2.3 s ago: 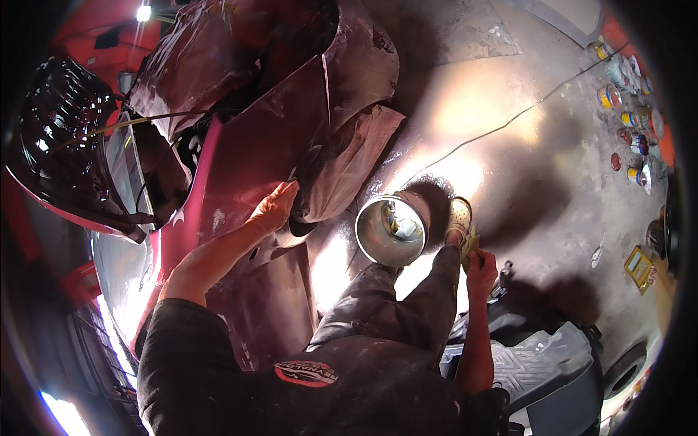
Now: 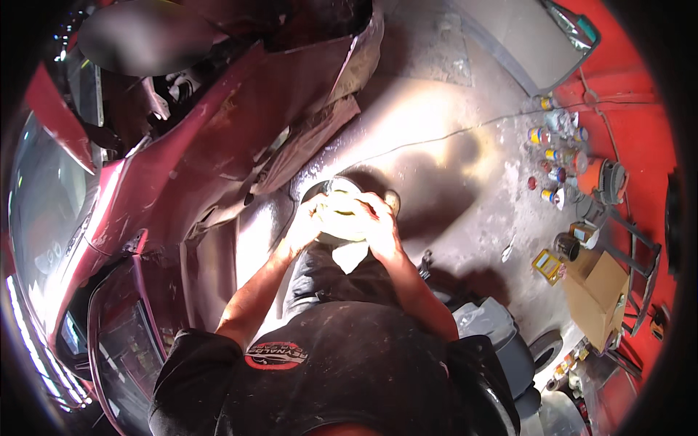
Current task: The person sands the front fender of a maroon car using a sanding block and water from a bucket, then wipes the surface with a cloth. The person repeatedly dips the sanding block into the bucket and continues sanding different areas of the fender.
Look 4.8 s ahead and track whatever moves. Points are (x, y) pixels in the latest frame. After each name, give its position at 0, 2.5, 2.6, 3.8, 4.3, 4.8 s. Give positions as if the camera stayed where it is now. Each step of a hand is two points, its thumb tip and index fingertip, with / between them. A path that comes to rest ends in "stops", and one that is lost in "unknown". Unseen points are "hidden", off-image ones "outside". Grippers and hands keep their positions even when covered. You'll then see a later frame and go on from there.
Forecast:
yellow cloth: (345, 221) hidden hidden (289, 223) (257, 259) (180, 281)
left hand: (333, 220)/(338, 204) (313, 234)/(311, 216) (311, 231)/(307, 213) (276, 242)/(268, 230) (252, 269)/(233, 249) (194, 299)/(195, 284)
right hand: (358, 206)/(353, 199) (322, 242)/(325, 240) (319, 240)/(321, 238) (294, 201)/(290, 194) (258, 245)/(256, 246) (166, 281)/(165, 256)

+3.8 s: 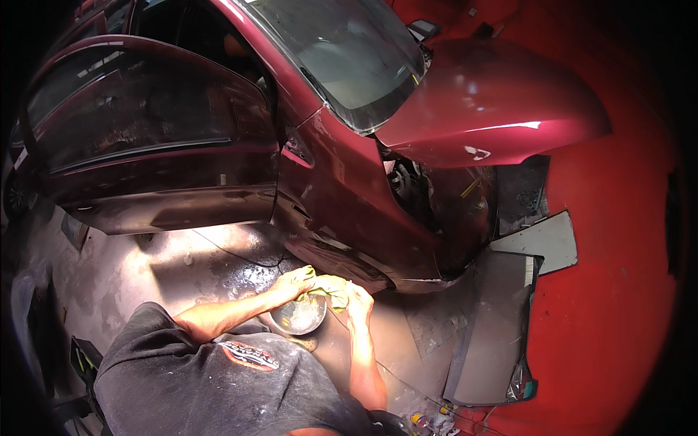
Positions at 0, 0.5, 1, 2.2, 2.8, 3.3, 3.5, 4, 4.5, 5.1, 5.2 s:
yellow cloth: (327, 288) (297, 272) (286, 212) (348, 166) (353, 177) (319, 136) (364, 185) (393, 235) (407, 237) (410, 271) (401, 269)
left hand: (312, 283)/(311, 272) (279, 266)/(291, 246) (263, 222)/(278, 224) (267, 166)/(269, 162) (223, 186)/(227, 186) (265, 189)/(270, 188) (244, 203)/(247, 203) (255, 223)/(257, 222) (383, 231)/(398, 225) (400, 235)/(420, 222) (400, 234)/(419, 219)
right hand: (347, 287)/(347, 282) (315, 272)/(313, 271) (314, 213)/(318, 204) (353, 147)/(370, 138) (369, 145)/(386, 148) (294, 130)/(325, 118) (357, 175)/(387, 174) (416, 222)/(430, 223) (410, 230)/(429, 230) (431, 270)/(437, 274) (417, 271)/(422, 277)

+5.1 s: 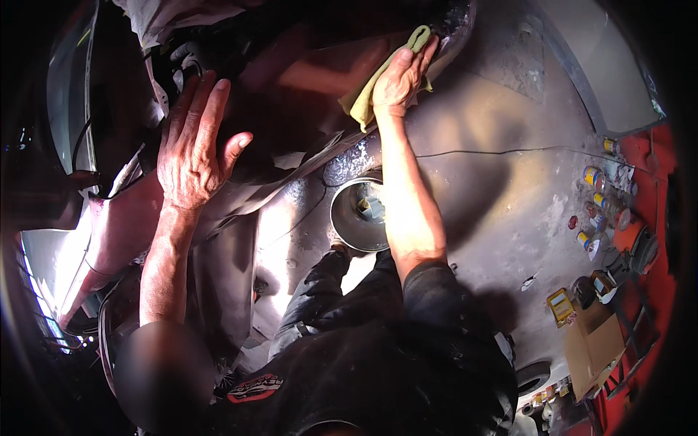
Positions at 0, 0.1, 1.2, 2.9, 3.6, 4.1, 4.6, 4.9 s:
yellow cloth: (384, 78) (379, 94) (314, 153) (222, 215) (239, 215) (282, 229) (386, 258) (398, 244)
right hand: (405, 42)/(428, 27) (389, 71)/(414, 56) (338, 129)/(353, 123) (207, 201)/(251, 172) (272, 195)/(259, 189) (316, 193)/(308, 179) (391, 219)/(385, 220) (389, 217)/(389, 220)

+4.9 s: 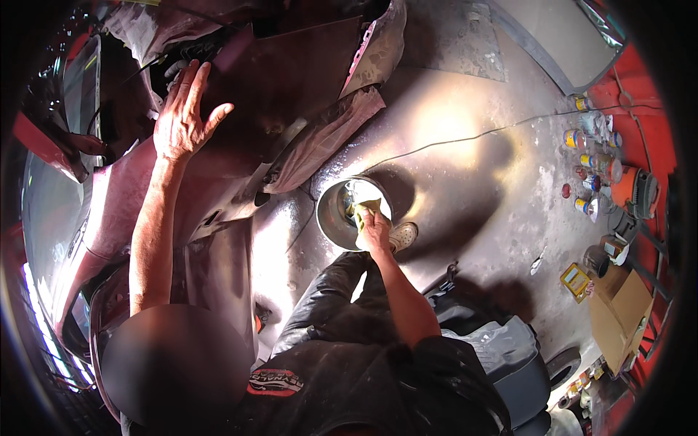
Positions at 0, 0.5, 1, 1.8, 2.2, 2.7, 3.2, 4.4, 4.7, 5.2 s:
yellow cloth: (366, 217) (349, 211) (366, 208) stops
left hand: (229, 102)/(206, 61) (225, 108)/(198, 68) (261, 67)/(250, 51) (351, 47)/(328, 38) (343, 46)/(332, 48) (344, 49)/(326, 46) (337, 47)/(319, 45) (413, 51)/(395, 47) unknown
right hand: (365, 210)/(368, 216) (350, 229)/(360, 221) (425, 119)/(431, 115) (365, 39)/(359, 28) (361, 35)/(352, 25) (376, 56)/(392, 44) (403, 167)/(405, 163) (501, 277)/(504, 273) (528, 241)/(531, 238) (566, 179)/(565, 175)

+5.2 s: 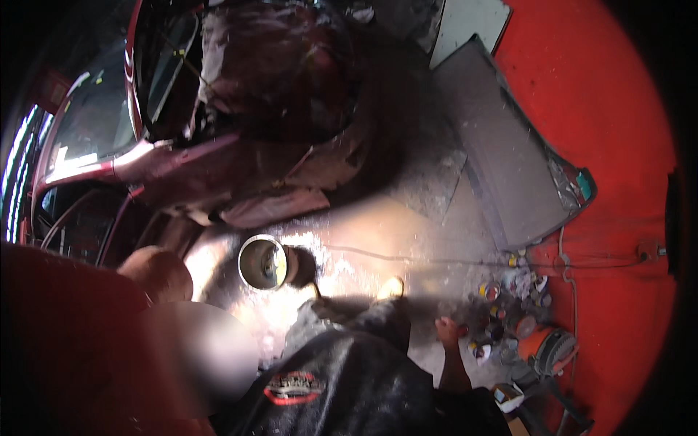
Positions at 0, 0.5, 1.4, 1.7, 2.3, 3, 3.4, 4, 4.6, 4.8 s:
right hand: (436, 320)/(441, 319) (440, 296)/(445, 293) (459, 309)/(462, 305) (451, 334)/(451, 331) (435, 303)/(438, 300) (441, 309)/(445, 306) (448, 326)/(452, 324) (429, 345)/(433, 349) (384, 363)/(383, 364) (383, 360)/(386, 365)

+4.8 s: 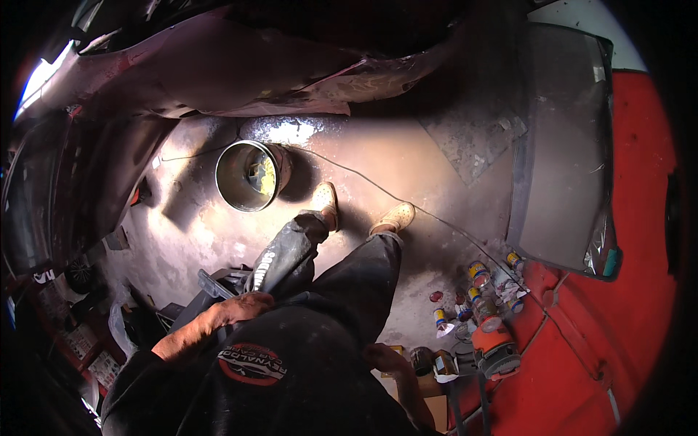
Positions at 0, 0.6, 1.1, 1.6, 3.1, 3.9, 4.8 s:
gray water bucket: (251, 175) (251, 175) (251, 175) (254, 171) (425, 161) (447, 175) (451, 178)
left hand: (269, 314)/(272, 315) (304, 307)/(305, 311) (281, 165)/(267, 159) (258, 158)/(238, 157) (436, 208)/(437, 201) (400, 150)/(399, 143) (402, 149)/(404, 142)
right hand: (359, 357)/(360, 360) (396, 338)/(398, 343) (408, 160)/(409, 155) (384, 162)/(384, 155) (458, 180)/(462, 164) (467, 175)/(470, 166) (457, 175)/(461, 176)

